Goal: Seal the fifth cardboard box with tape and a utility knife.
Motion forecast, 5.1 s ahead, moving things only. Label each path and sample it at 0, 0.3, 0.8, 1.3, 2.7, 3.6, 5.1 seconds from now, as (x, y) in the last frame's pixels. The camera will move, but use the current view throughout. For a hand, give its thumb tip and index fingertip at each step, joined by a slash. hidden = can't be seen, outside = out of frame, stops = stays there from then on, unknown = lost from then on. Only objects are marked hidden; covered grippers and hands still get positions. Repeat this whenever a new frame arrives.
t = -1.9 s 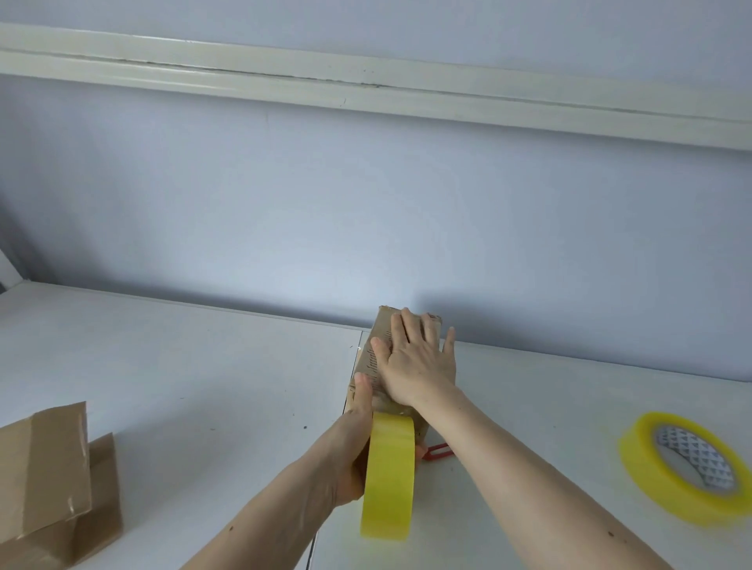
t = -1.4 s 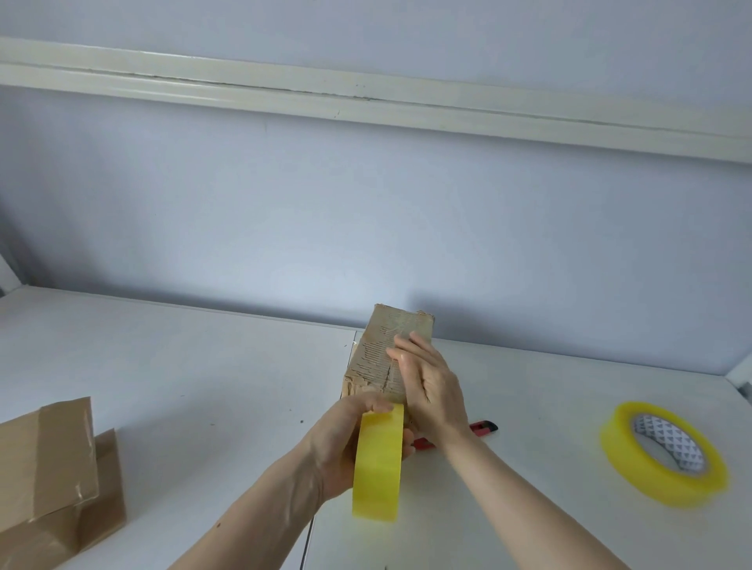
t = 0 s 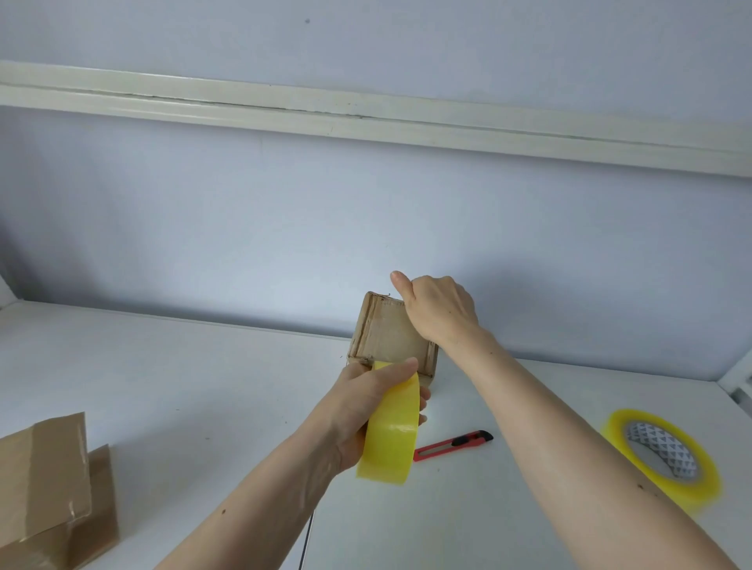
yellow tape roll: (390, 423) (386, 430) (386, 415) (385, 411) (380, 400) (376, 407) (385, 453)
red utility knife: (452, 445) (452, 445) (452, 445) (452, 445) (441, 360) (420, 326) (403, 390)
left hand: (420, 364)/(420, 374) (411, 382)/(408, 383) (405, 365)/(397, 356) (411, 365)/(404, 358) (397, 363)/(395, 357) (395, 361)/(394, 362) (411, 427)/(403, 392)
right hand: (399, 269)/(424, 309) (387, 289)/(406, 306) (391, 278)/(410, 288) (387, 292)/(405, 294) (458, 370)/(463, 372) (396, 333)/(412, 309) (378, 386)/(386, 379)

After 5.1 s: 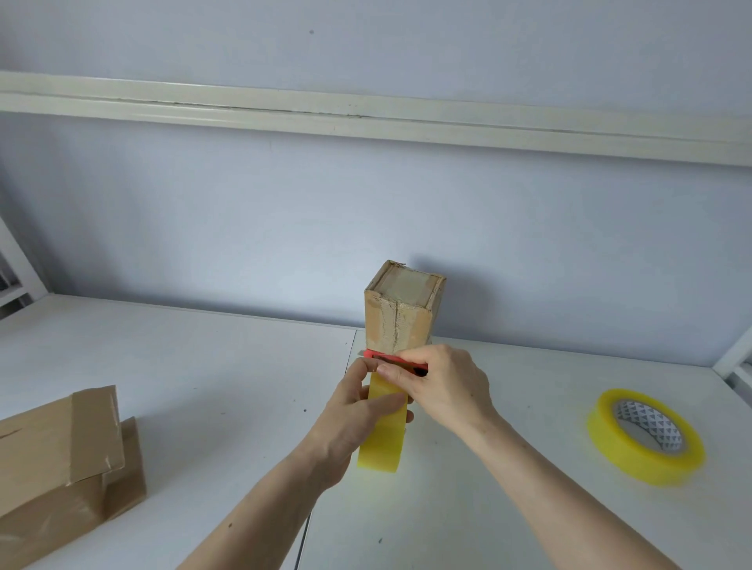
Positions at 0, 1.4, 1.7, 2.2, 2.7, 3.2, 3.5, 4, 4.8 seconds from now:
narrow worn cardboard box: (402, 315) (402, 315) (402, 315) (406, 324) (396, 335) (397, 335) (378, 347) (359, 386) (361, 383)
yellow tape roll: (384, 423) (447, 401) (459, 439) (441, 433) stops
red utility knife: (399, 362) (443, 384) (443, 459) (399, 451) stops
left hand: (406, 395)/(400, 365) (390, 408)/(366, 352) (379, 289)/(357, 279) (392, 296)/(381, 295) (390, 287)/(381, 270) (371, 292)/(379, 276) (341, 264)/(353, 276) (329, 318)/(337, 327) (329, 323)/(335, 333)
right hand: (377, 359)/(385, 356) (417, 385)/(456, 348) (435, 459)/(446, 408) (413, 267)/(426, 261) (402, 282)/(413, 291) (399, 277)/(408, 286) (374, 275)/(387, 296) (341, 313)/(363, 325) (345, 338)/(364, 316)

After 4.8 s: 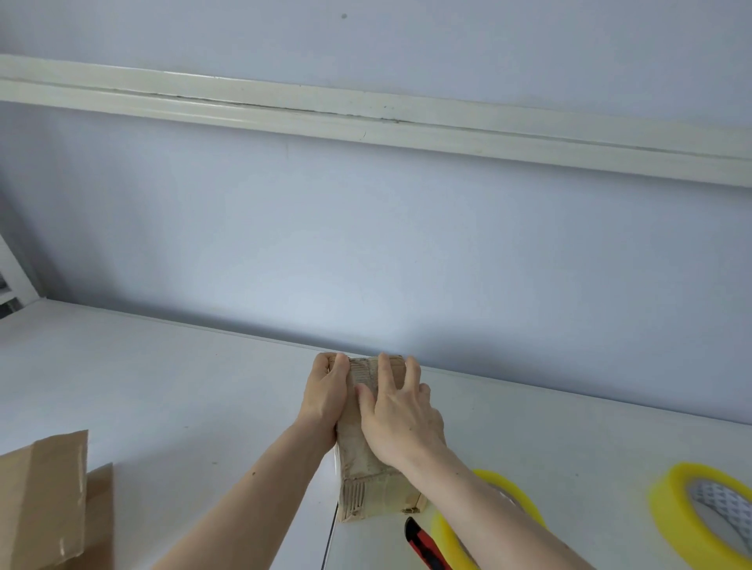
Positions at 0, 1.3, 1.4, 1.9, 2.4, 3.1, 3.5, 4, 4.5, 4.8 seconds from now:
narrow worn cardboard box: (380, 440) (390, 400) (392, 406) (319, 440) (308, 443) (304, 444) (285, 458) outside hidden hidden
left hand: (344, 359)/(351, 371) (366, 321)/(384, 334) (374, 316)/(373, 307) (267, 333)/(301, 362) (269, 358)/(279, 375) (268, 358)/(278, 375) (260, 426)/(277, 417) outside unknown
right hand: (364, 382)/(385, 353) (388, 326)/(398, 324) (390, 318)/(407, 313) (294, 346)/(337, 358) (283, 352)/(333, 352) (294, 414)/(352, 391) (296, 402)/(335, 410) outside unknown

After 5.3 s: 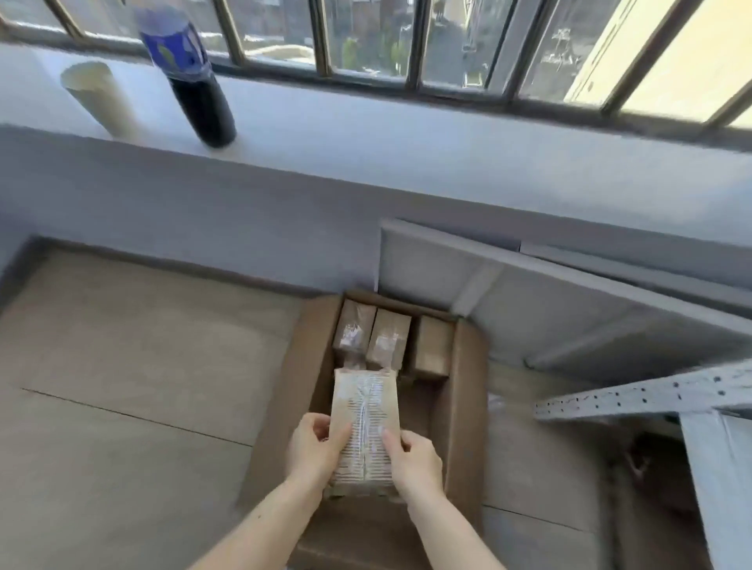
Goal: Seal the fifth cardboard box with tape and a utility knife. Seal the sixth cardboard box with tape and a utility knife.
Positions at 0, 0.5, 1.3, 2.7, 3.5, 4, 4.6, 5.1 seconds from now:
narrow worn cardboard box: (364, 431) (348, 419) (343, 416) hidden hidden hidden hidden hidden
left hand: (350, 417)/(337, 423) (342, 408)/(335, 411) (385, 391)/(389, 407) unknown
right hand: (385, 426)/(378, 445) (360, 426)/(360, 431) (438, 421)/(424, 420) unknown

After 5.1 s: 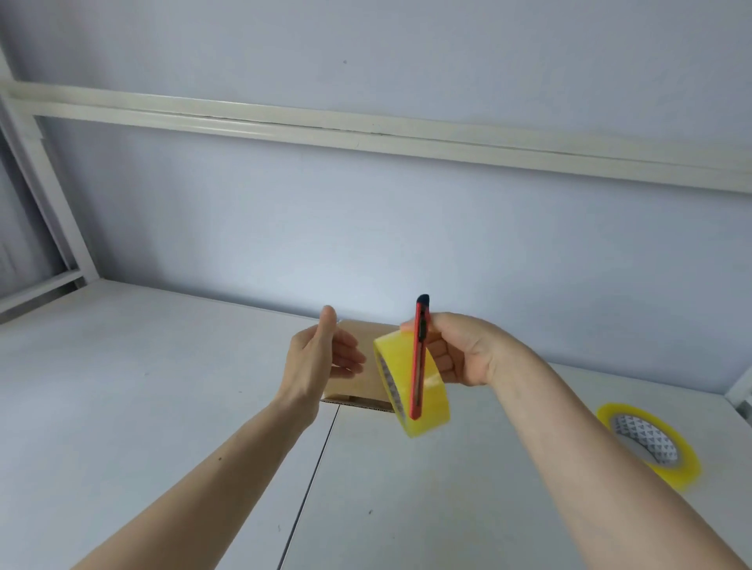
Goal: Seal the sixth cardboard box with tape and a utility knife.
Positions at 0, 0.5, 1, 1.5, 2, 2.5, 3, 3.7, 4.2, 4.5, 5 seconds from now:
yellow tape roll: (412, 381) (351, 354) (348, 353) (344, 344) (331, 374) (324, 411) (332, 447) (355, 418) (394, 378) (403, 399) (458, 394)
red utility knife: (419, 356) (355, 326) (357, 315) (360, 293) (365, 274) (362, 306) (366, 301) (389, 316) (404, 331) (427, 357) (476, 349)
left hand: (327, 306)/(354, 345) (311, 293)/(369, 326) (330, 285)/(375, 321) (363, 340)/(369, 327) (352, 331)/(349, 318) (349, 367)/(346, 368) (350, 388)/(350, 399) (364, 393)/(375, 397) (396, 412)/(390, 391) (411, 449)/(406, 417) (423, 446)/(421, 397)
right hand: (397, 333)/(409, 345) (402, 279)/(401, 282) (365, 310)/(365, 313) (357, 291)/(362, 296) (362, 269)/(367, 283) (359, 295)/(365, 307) (360, 293)/(369, 303) (384, 315)/(389, 322) (397, 328)/(407, 342) (406, 348)/(418, 366) (460, 359)/(455, 348)

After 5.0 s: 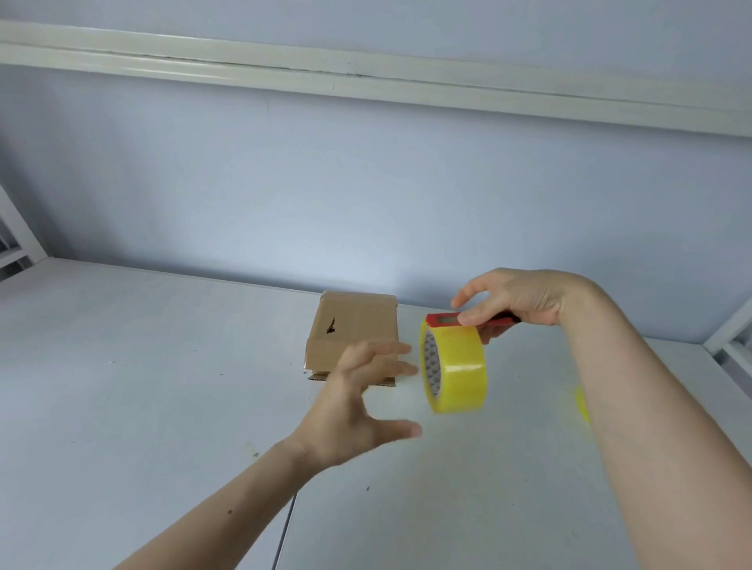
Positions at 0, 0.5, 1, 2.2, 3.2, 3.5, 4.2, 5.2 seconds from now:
yellow tape roll: (454, 365) (458, 382) stops
red utility knife: (472, 319) (437, 378) (415, 411) stops
left hand: (423, 425)/(417, 374) (339, 307)/(314, 296) (325, 310)/(325, 297) (321, 312)/(333, 305) (321, 312)/(333, 304) (321, 313)/(332, 304) (320, 312)/(333, 303) (294, 308)/(290, 306)
right hand: (457, 330)/(450, 318) (432, 378)/(433, 345) (335, 298)/(366, 294) (319, 325)/(377, 294) (335, 306)/(377, 301) (342, 308)/(377, 301) (336, 313)/(375, 303) (410, 383)/(433, 385)

